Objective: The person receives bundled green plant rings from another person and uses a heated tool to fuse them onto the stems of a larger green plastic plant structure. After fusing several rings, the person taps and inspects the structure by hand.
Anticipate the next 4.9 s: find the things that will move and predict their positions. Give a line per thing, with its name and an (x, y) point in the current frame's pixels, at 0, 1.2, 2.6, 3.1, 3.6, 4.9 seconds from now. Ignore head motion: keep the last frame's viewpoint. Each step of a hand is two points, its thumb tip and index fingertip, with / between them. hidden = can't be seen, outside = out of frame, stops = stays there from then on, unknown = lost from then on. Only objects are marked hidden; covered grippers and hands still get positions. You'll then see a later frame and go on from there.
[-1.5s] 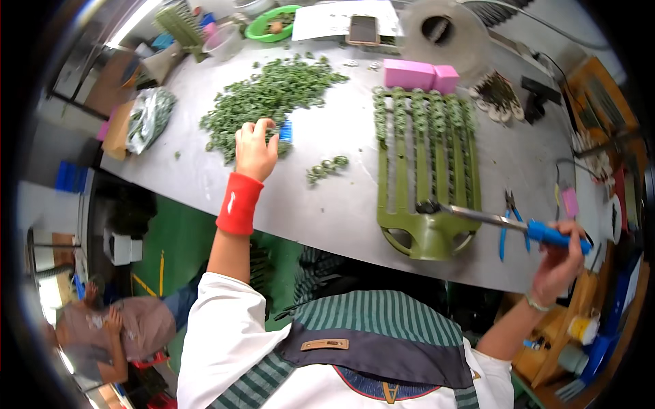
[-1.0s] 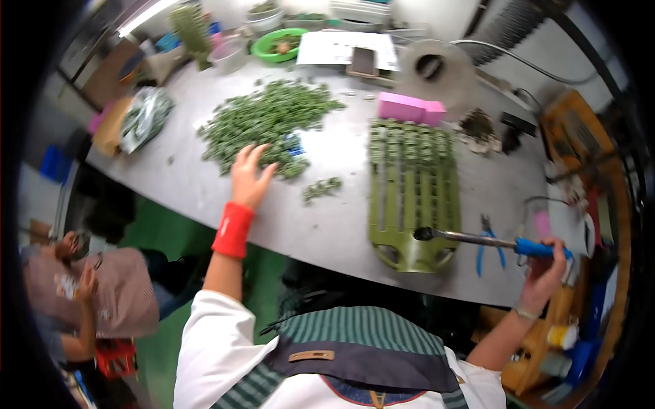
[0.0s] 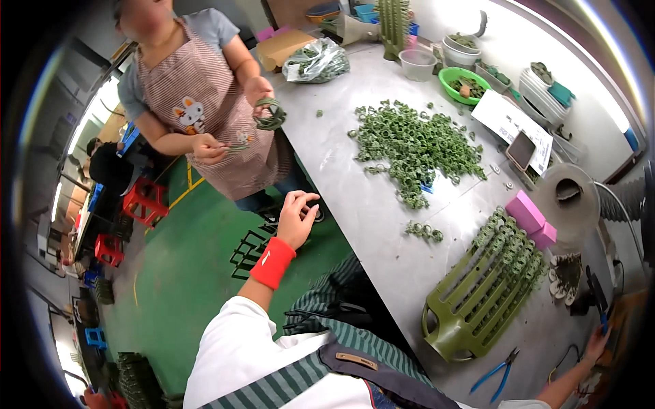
bundle of large green plastic rings: (269, 113) (275, 126) (285, 172) (293, 180) (285, 179) (284, 191)
single large green plastic ring: (236, 147) (236, 147) (236, 147) (236, 147) (236, 147) (305, 164)
left hand: (316, 208)/(316, 199) (275, 164)/(272, 157) (302, 198)/(313, 193) (298, 198)/(304, 200) (296, 196)/(302, 202) (290, 201)/(294, 205)
right hand: (610, 328)/(608, 321) (292, 141)/(305, 109) (316, 205)/(318, 200) (340, 200)/(339, 195) (330, 205)/(331, 203) (349, 192)/(343, 197)

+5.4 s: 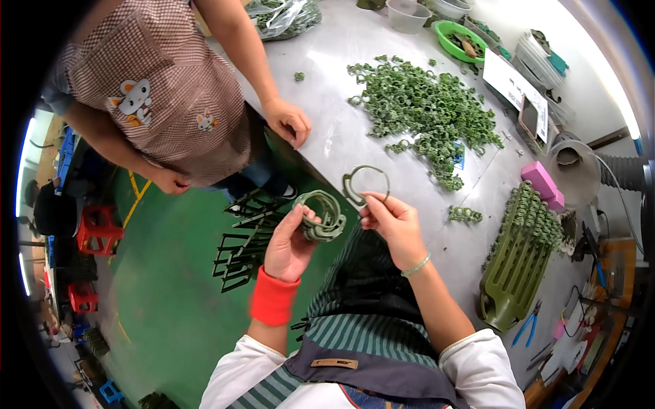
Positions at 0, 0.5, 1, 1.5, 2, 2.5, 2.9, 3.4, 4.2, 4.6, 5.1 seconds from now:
bundle of large green plastic rings: (319, 216) (328, 212) (326, 213) (324, 211) (327, 207) (338, 207) (345, 205) (348, 207) (368, 204) (377, 191) (376, 179)
single large green plastic ring: (366, 186) (372, 200) (383, 205) (390, 208) (402, 210) (398, 213) (404, 214) (403, 218) (413, 222) (409, 209) (444, 204)
left hand: (294, 208)/(302, 212) (321, 218)/(326, 213) (298, 209)/(306, 213) (298, 211)/(308, 209) (312, 210)/(322, 207) (316, 205)/(326, 202) (330, 207)/(340, 202) (344, 216)/(350, 207) (352, 205)/(362, 199) (365, 184)/(374, 183) (367, 175)/(374, 172)
right hand: (372, 199)/(361, 196) (379, 213)/(374, 207) (388, 219)/(381, 212) (397, 215)/(384, 212) (405, 214)/(393, 211) (394, 222)/(392, 211) (403, 221)/(399, 210) (400, 225)/(397, 212) (394, 226)/(397, 216) (393, 224)/(399, 216) (429, 206)/(423, 195)

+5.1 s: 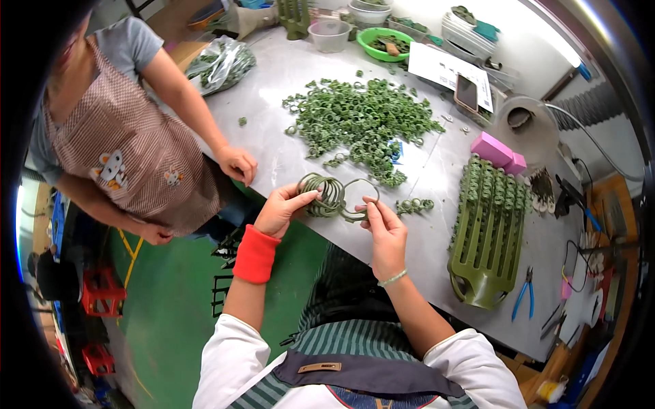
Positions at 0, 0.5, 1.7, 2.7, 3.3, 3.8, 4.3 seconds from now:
bundle of large green plastic rings: (321, 195) (318, 195) (318, 193) (314, 188) (308, 182) (303, 182) (308, 174)
single large green plastic ring: (359, 199) (355, 202) (358, 204) (359, 200) (332, 170) (318, 168) hidden
left hand: (312, 193)/(319, 189) (309, 195)/(316, 190) (310, 197)/(314, 188) (302, 191)/(309, 183) (307, 188)/(309, 179) stops
right hand: (373, 206)/(367, 198) (371, 205)/(364, 198) (372, 207)/(365, 202) (373, 207)/(368, 201) (333, 184)/(335, 179) (324, 184)/(326, 176) (317, 185)/(316, 176)

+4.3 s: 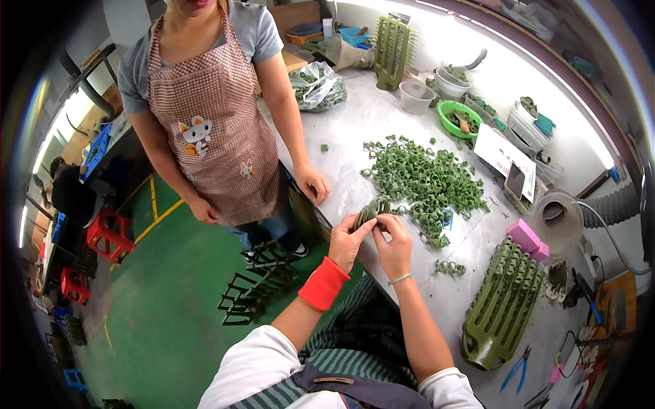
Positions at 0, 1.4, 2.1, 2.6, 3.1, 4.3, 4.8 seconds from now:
bundle of large green plastic rings: (372, 215) (368, 239) (381, 241) (381, 244) (384, 249) stops
left hand: (371, 223)/(373, 216) (363, 227)/(370, 230) (367, 225)/(374, 224) (358, 229)/(361, 225) (360, 231)/(364, 226) (371, 249)/(367, 245) (365, 247)/(364, 239)
right hand: (377, 227)/(379, 218) (375, 234)/(369, 231) (384, 234)/(378, 234) (387, 233)/(380, 228) (388, 233)/(380, 226) (382, 238)/(380, 228) (386, 235)/(381, 229)

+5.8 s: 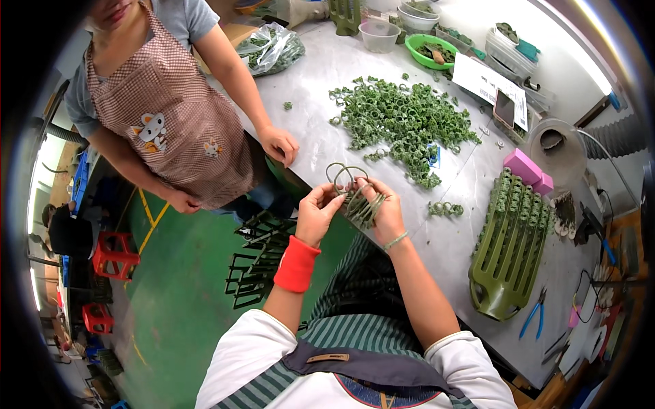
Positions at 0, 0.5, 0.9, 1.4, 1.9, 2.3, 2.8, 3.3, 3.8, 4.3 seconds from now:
blue-handled soldering iron: (600, 234) (600, 234) (600, 234) (600, 234) (600, 234) (600, 234) (600, 234) (600, 234) (593, 236) (604, 250)
bundle of large green plastic rings: (361, 203) (354, 175) (341, 157) (339, 160) (338, 163) (330, 152) (179, 134) stops
left hand: (342, 197)/(340, 187) (325, 193)/(324, 185) (333, 199)/(331, 189) (335, 202)/(331, 188) (333, 202)/(331, 189) (331, 202)/(330, 189) (321, 199)/(319, 188) (320, 195)/(321, 187) (363, 194)/(369, 184) (433, 205)/(444, 193)
right hand: (364, 183)/(357, 179) (353, 157)/(349, 153) (340, 139)/(336, 139) (339, 142)/(337, 140) (344, 140)/(336, 139) (329, 142)/(326, 138) (337, 243)/(326, 214) (601, 277)/(596, 272) (612, 253)/(608, 252) (616, 279)/(613, 271)

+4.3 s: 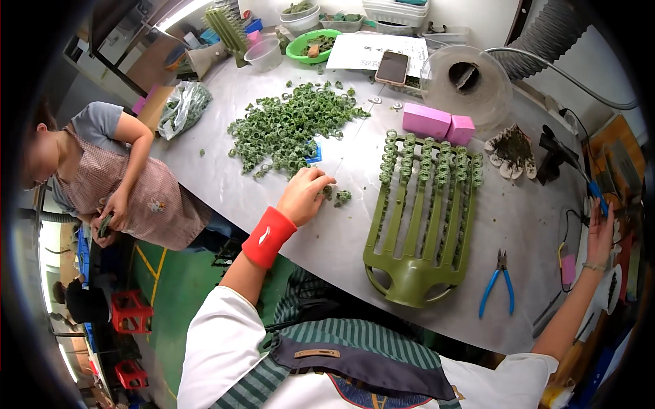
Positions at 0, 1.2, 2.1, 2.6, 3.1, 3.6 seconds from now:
blue-handled soldering iron: (583, 176) (526, 256) (448, 233) (461, 257) stops
small green plastic ring clip: (327, 191) (381, 187) stops
left hand: (325, 198)/(332, 183) (377, 192)/(386, 182) (381, 194)/(385, 185) (351, 168)/(351, 162) (347, 204)/(344, 190) (349, 197)/(343, 186)
right hand: (610, 207)/(604, 197) (572, 312)/(564, 301) (502, 251)/(488, 249) (521, 276)/(508, 274) (525, 278)/(512, 279) (528, 282)/(516, 277)

